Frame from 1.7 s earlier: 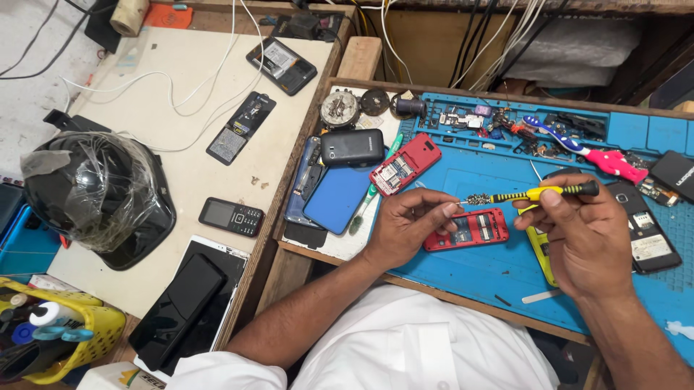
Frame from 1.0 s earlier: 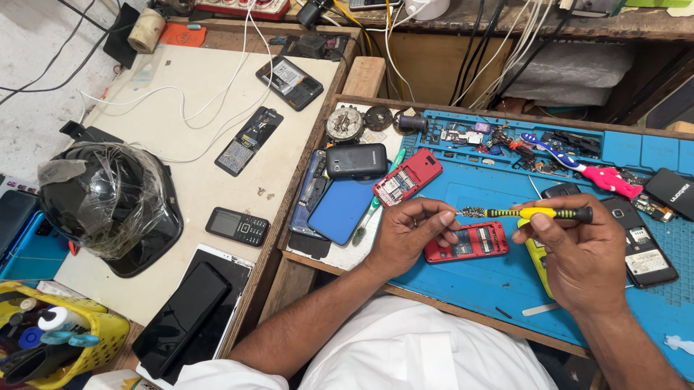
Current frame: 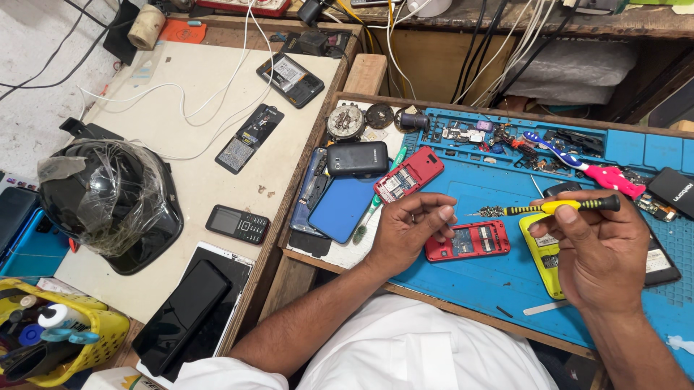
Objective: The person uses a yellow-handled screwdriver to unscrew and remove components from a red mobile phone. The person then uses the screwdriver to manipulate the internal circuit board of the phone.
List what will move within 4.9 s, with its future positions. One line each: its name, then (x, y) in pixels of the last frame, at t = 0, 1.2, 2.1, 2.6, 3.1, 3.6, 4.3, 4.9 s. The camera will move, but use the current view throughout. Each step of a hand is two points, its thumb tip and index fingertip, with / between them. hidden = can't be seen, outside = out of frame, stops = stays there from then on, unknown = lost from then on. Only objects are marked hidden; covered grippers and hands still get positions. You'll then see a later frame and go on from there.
yellow and black screwdriver: (544, 208) (568, 213) (586, 212) (585, 210) (575, 210) stops
red phone with open back and speaker grille: (466, 242) (466, 242) (422, 225) (437, 255) (447, 260) (447, 259) (446, 248) (448, 247)
left hand: (445, 213)/(454, 205) (430, 269)/(463, 205) (410, 175)/(449, 179) (459, 226)/(473, 215) (468, 290)/(486, 230) (451, 273)/(498, 238) (471, 268)/(471, 221) (470, 273)/(471, 220)
right hand: (567, 211)/(563, 204) (575, 216)/(589, 205) (601, 219)/(609, 208) (599, 212)/(611, 206) (593, 207)/(602, 204) stops

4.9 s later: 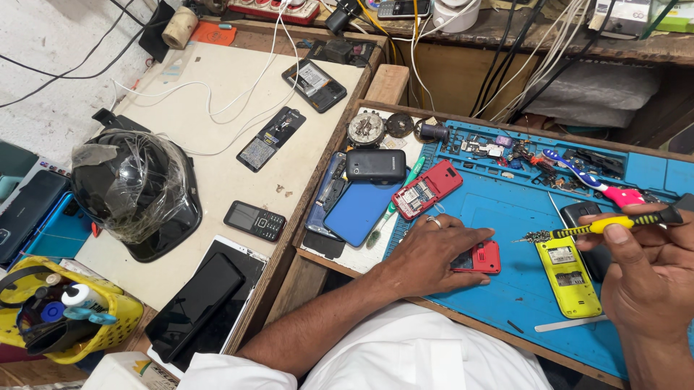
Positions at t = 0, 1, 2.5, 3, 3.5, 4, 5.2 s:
yellow and black screwdriver: (596, 226) (599, 225) (562, 228) (579, 227) (560, 231) (557, 236) (529, 240)
red phone with open back and speaker grille: (462, 260) (462, 260) (462, 260) (472, 254) (471, 255) (469, 245) (466, 247)
left hand: (486, 286)/(489, 233) (485, 279)/(480, 234) (487, 294)/(491, 250) (482, 285)/(492, 248) (485, 287)/(493, 245) (484, 271)/(484, 229) (484, 271)/(480, 231)
right hand: (614, 226)/(625, 223) (606, 228)/(606, 225) (567, 234)/(611, 201) (581, 229)/(634, 205) (563, 236)/(608, 210) (558, 238)/(602, 213) (523, 252)/(558, 219)

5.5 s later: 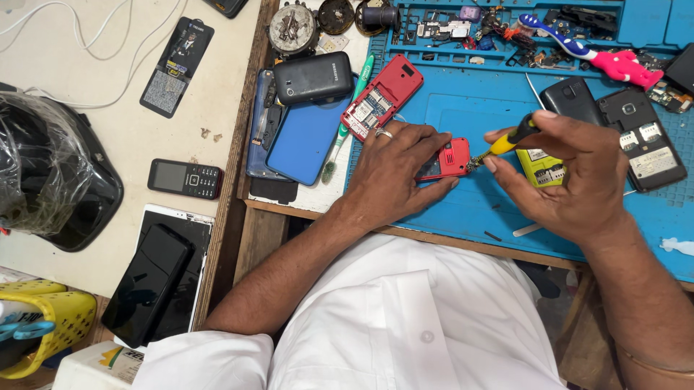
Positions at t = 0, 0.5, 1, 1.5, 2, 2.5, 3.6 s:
yellow and black screwdriver: (502, 146) (494, 153) (487, 157) (481, 164) (472, 157) (476, 160) (481, 157)
right hand: (493, 162)/(544, 118) (490, 170)/(526, 128) (478, 174)/(516, 143) (473, 176)/(509, 150) (468, 180)/(492, 131) (463, 169)/(496, 146) (468, 170)/(502, 142)

